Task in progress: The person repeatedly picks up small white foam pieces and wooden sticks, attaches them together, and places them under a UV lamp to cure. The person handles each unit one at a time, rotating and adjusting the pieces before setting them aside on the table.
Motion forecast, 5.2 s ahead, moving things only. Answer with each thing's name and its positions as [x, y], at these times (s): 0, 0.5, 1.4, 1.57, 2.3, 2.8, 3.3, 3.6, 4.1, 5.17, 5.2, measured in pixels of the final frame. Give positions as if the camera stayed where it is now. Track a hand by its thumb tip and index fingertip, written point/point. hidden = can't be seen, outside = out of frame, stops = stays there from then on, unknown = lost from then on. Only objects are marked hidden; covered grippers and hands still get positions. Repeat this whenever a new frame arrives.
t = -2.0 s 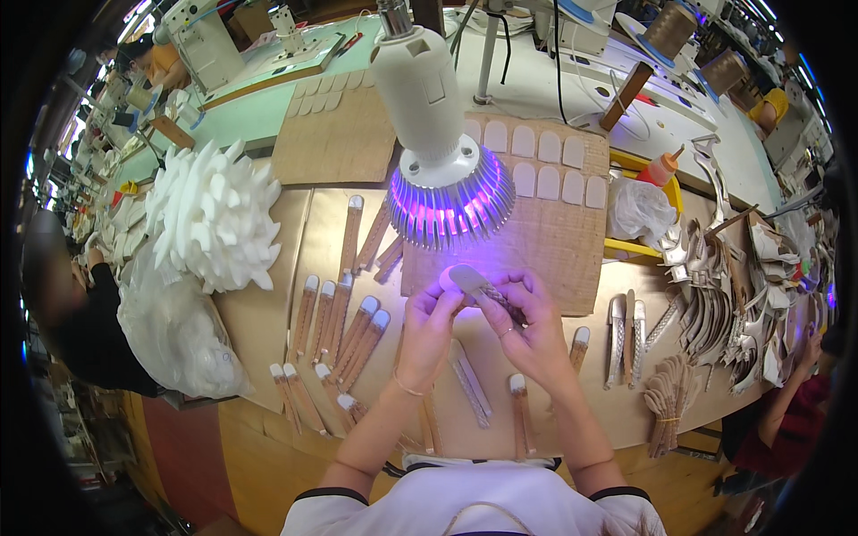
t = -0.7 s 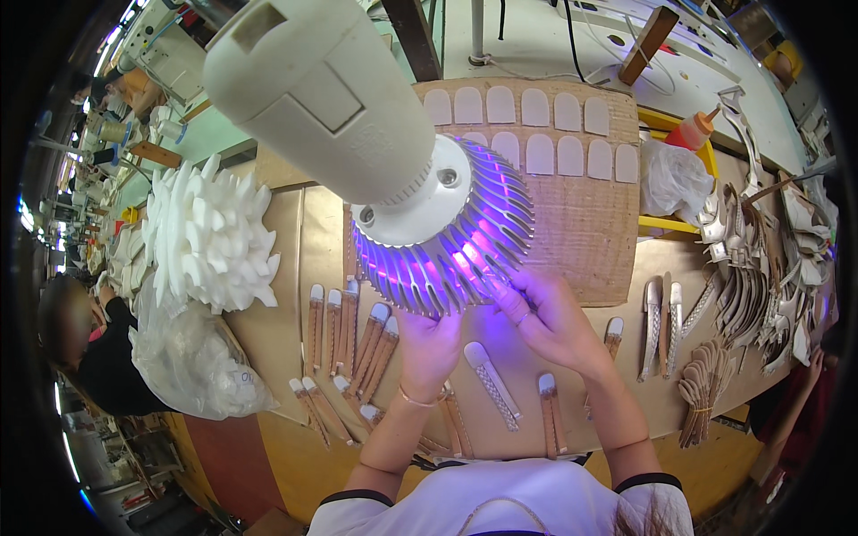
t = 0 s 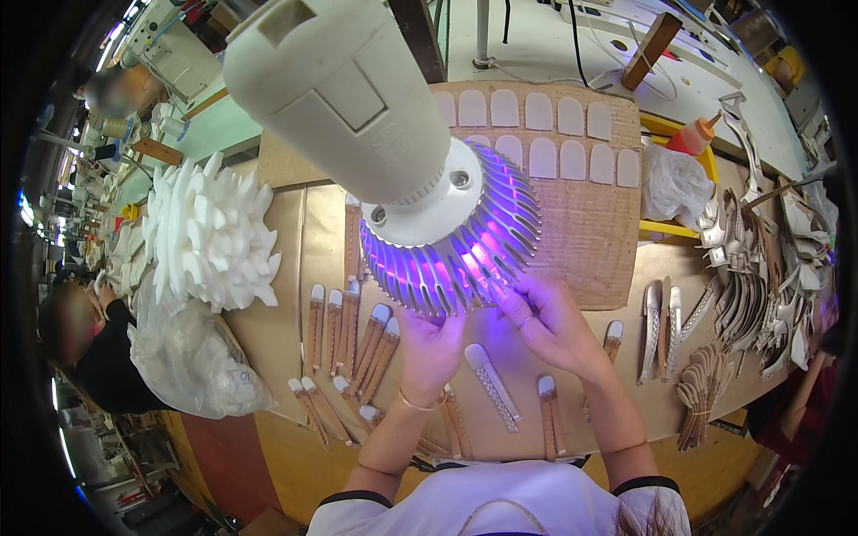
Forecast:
silver braided strap: [501, 285] [500, 286] [497, 287] [498, 288] [500, 292] [508, 304] [522, 316] [519, 317] [522, 317] [522, 324] [522, 324]
left hand: [466, 298]/[457, 274] [461, 291]/[463, 269] [451, 293]/[456, 269] [450, 294]/[458, 272] [454, 298]/[460, 273] [436, 291]/[451, 280] [453, 301]/[470, 286] [451, 298]/[463, 290] [461, 306]/[430, 252] [460, 318]/[429, 278] [460, 317]/[429, 278]
right hand: [498, 292]/[496, 301] [498, 291]/[492, 298] [497, 299]/[497, 304] [494, 298]/[495, 301] [499, 300]/[497, 303] [509, 314]/[506, 324] [505, 324]/[516, 324] [509, 322]/[519, 334] [512, 321]/[519, 333] [501, 322]/[500, 312] [501, 321]/[499, 313]

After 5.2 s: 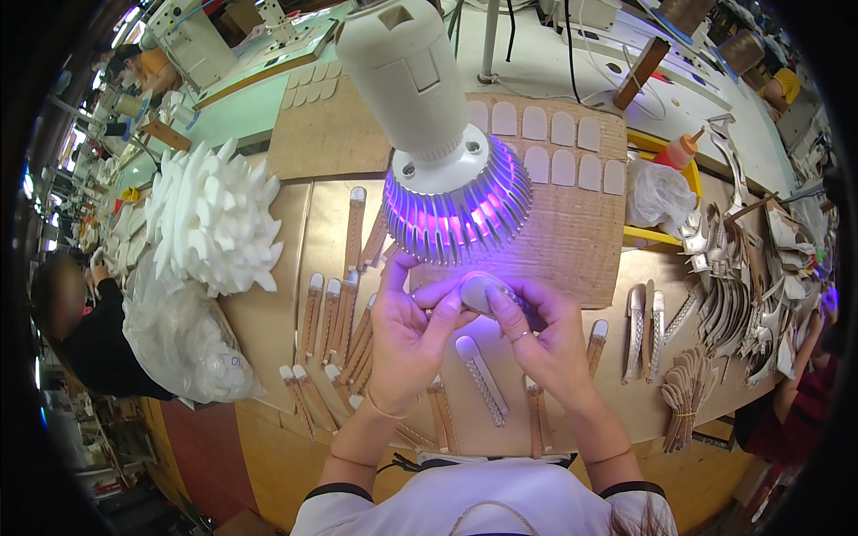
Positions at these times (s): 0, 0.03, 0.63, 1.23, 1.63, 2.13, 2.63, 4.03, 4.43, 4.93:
silver braided strap: [513, 303] [514, 303] [510, 296] [498, 286] [496, 280] [499, 263] [507, 252] [518, 280] [485, 310] [662, 366]
white rounded tab: [476, 288] [476, 288] [472, 284] [459, 274] [455, 268] hidden hidden [490, 260] [453, 269] [668, 329]
left hand: [457, 291]/[430, 256] [457, 291]/[430, 256] [452, 288]/[414, 246] [438, 267]/[412, 232] [436, 258]/[424, 227] [453, 255]/[437, 222] [479, 260]/[476, 243] [502, 270]/[494, 240] [461, 268]/[470, 266] outside/[578, 474]
right hand: [494, 300]/[492, 295] [494, 300]/[492, 295] [490, 293]/[491, 294] [486, 292]/[487, 284] [488, 287]/[487, 280] [496, 277]/[492, 260] [503, 264]/[499, 254] [516, 292]/[508, 284] [503, 335]/[503, 328] [651, 373]/[662, 360]

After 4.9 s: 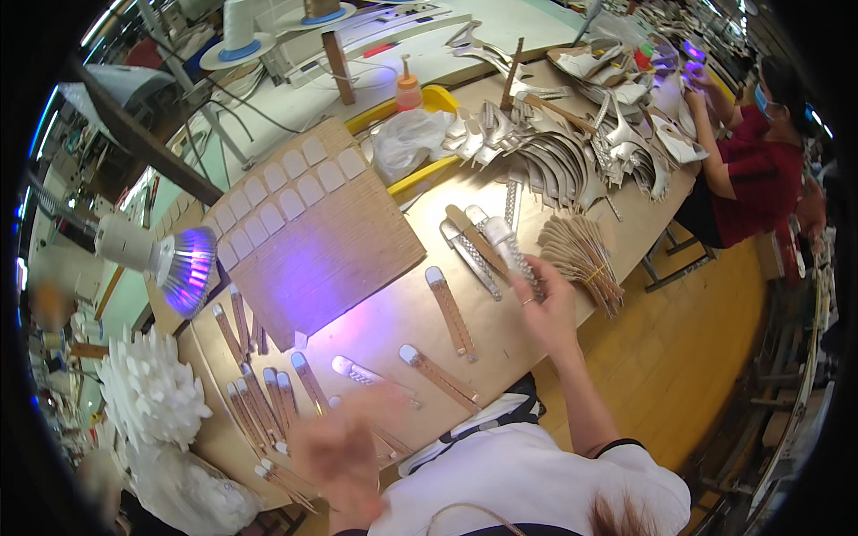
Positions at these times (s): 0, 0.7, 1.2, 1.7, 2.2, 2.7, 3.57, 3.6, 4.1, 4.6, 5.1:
silver braided strap: [517, 263] [469, 253] stops
white rounded tab: [496, 230] [448, 228] stops
silver braided strap with tan backing: [450, 312] [450, 312] [450, 312] [445, 295] [457, 296] [445, 292] [386, 262] [388, 263] [325, 293] [287, 300] [289, 303]
white rounded tab: [351, 162] [351, 162] [351, 162] [351, 162] [351, 162] [351, 162] [290, 160] [285, 164] [277, 277] [268, 304] hidden
narrow silver braided strip: [512, 204] [512, 204] [531, 191] hidden hidden hidden hidden hidden hidden hidden hidden
left hand: [368, 507]/[332, 402] outside outside [342, 386]/[339, 371] [322, 281]/[312, 268] [356, 188]/[344, 169] [305, 169]/[310, 166] [298, 175]/[303, 172] [302, 308]/[294, 293] [269, 309]/[252, 295] [264, 311]/[248, 302]
right hand: [512, 276]/[521, 257] [500, 244]/[510, 227] [522, 197]/[533, 179] [449, 312]/[454, 282] [462, 304]/[452, 285] [444, 286]/[432, 274] [380, 257]/[376, 252] [381, 257]/[377, 253] [316, 281]/[307, 282] [289, 297]/[284, 295] [293, 299]/[284, 274]

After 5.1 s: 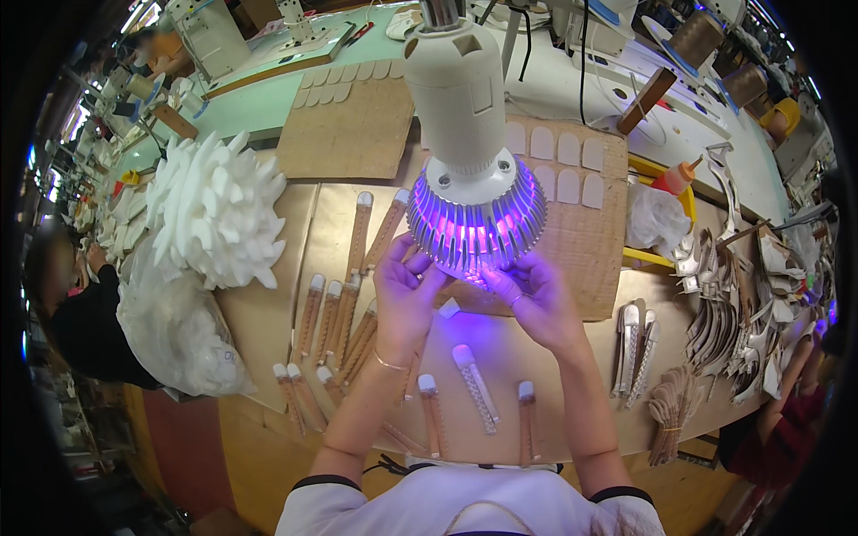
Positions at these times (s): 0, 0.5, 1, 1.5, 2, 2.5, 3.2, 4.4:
silver braided strap with tan backing: [483, 277] [489, 279] [491, 279] [493, 278] [493, 281] [492, 287] [494, 294] [496, 302]
left hand: [446, 260]/[428, 232] [448, 268]/[428, 239] [448, 269]/[431, 239] [446, 266]/[429, 238] [449, 268]/[431, 240] [445, 269]/[423, 243] [448, 274]/[419, 244] [456, 272]/[462, 251]
right hand: [489, 277]/[490, 241] [493, 275]/[508, 229] [495, 276]/[508, 236] [492, 280]/[512, 240] [492, 280]/[514, 239] [492, 281]/[514, 248] [493, 287]/[513, 261] [489, 297]/[512, 274]

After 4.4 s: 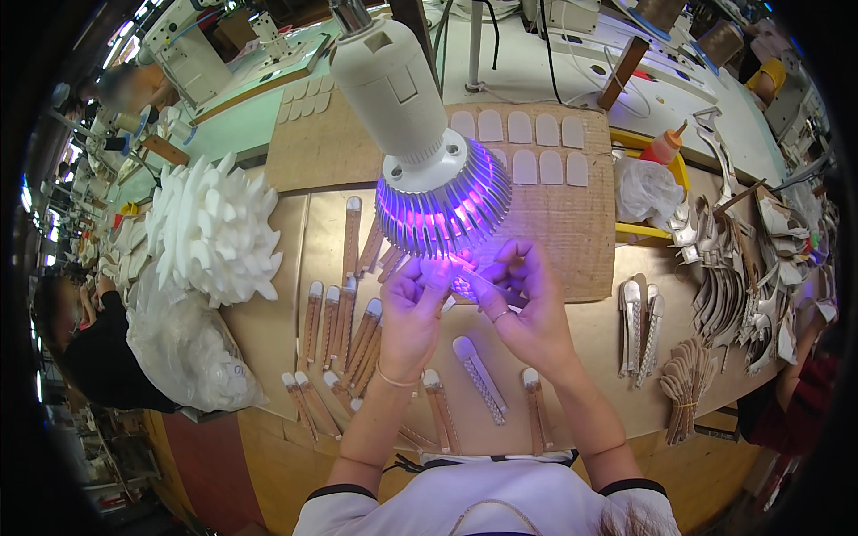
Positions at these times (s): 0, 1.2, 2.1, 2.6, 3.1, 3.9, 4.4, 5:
silver braided strap with tan backing: [468, 287] [485, 281] [481, 288] [481, 292] [473, 295] [514, 289] [536, 302] [646, 330]
white rounded tab: [450, 265] [467, 255] [461, 262] [460, 267] [454, 267] [498, 261] [522, 263] [654, 302]
left hand: [443, 265]/[448, 244] [469, 287]/[462, 243] [467, 291]/[461, 246] [468, 296]/[460, 247] [464, 278]/[467, 263] [501, 270]/[502, 255] [530, 278]/[531, 266] [555, 312]/[553, 298]
right hand: [478, 286]/[498, 260] [495, 282]/[516, 259] [493, 289]/[521, 265] [498, 291]/[520, 270] [489, 297]/[511, 268] [513, 298]/[506, 304] [538, 324]/[531, 325] [655, 353]/[662, 341]

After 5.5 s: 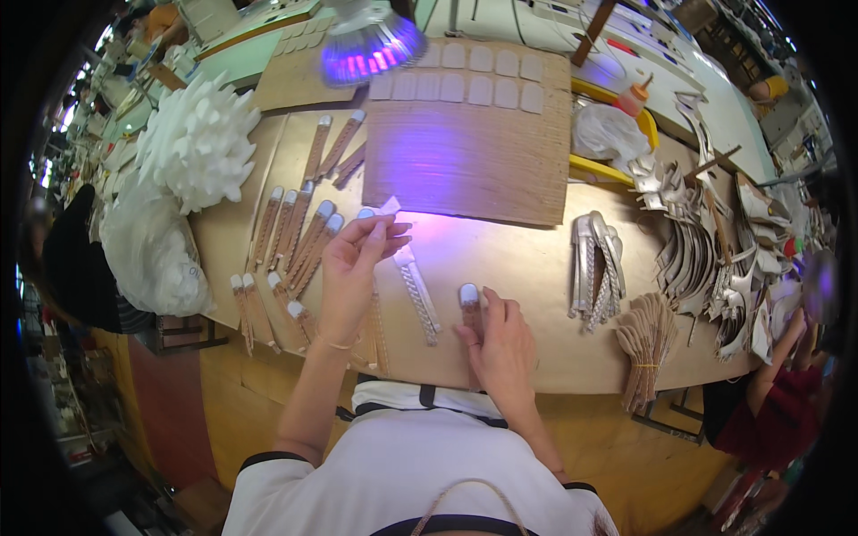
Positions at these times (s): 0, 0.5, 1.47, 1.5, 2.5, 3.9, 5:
silver braided strap with tan backing: [472, 322] [472, 312] [503, 231] [503, 224] [425, 149] [425, 155] [425, 159]
white rounded tab: [532, 98] [532, 98] [527, 92] [512, 73] [388, 146] [384, 144] [383, 141]
left hand: [381, 224]/[394, 219] [350, 226]/[359, 219] [513, 85]/[509, 85] [503, 72]/[503, 75] [374, 154]/[355, 128] [368, 152]/[353, 128] [370, 150]/[346, 130]
right hand: [468, 325]/[488, 294] [477, 314]/[484, 299] [493, 238]/[501, 216] [491, 232]/[498, 210] [421, 171]/[447, 109] [416, 167]/[434, 118] [415, 175]/[426, 129]

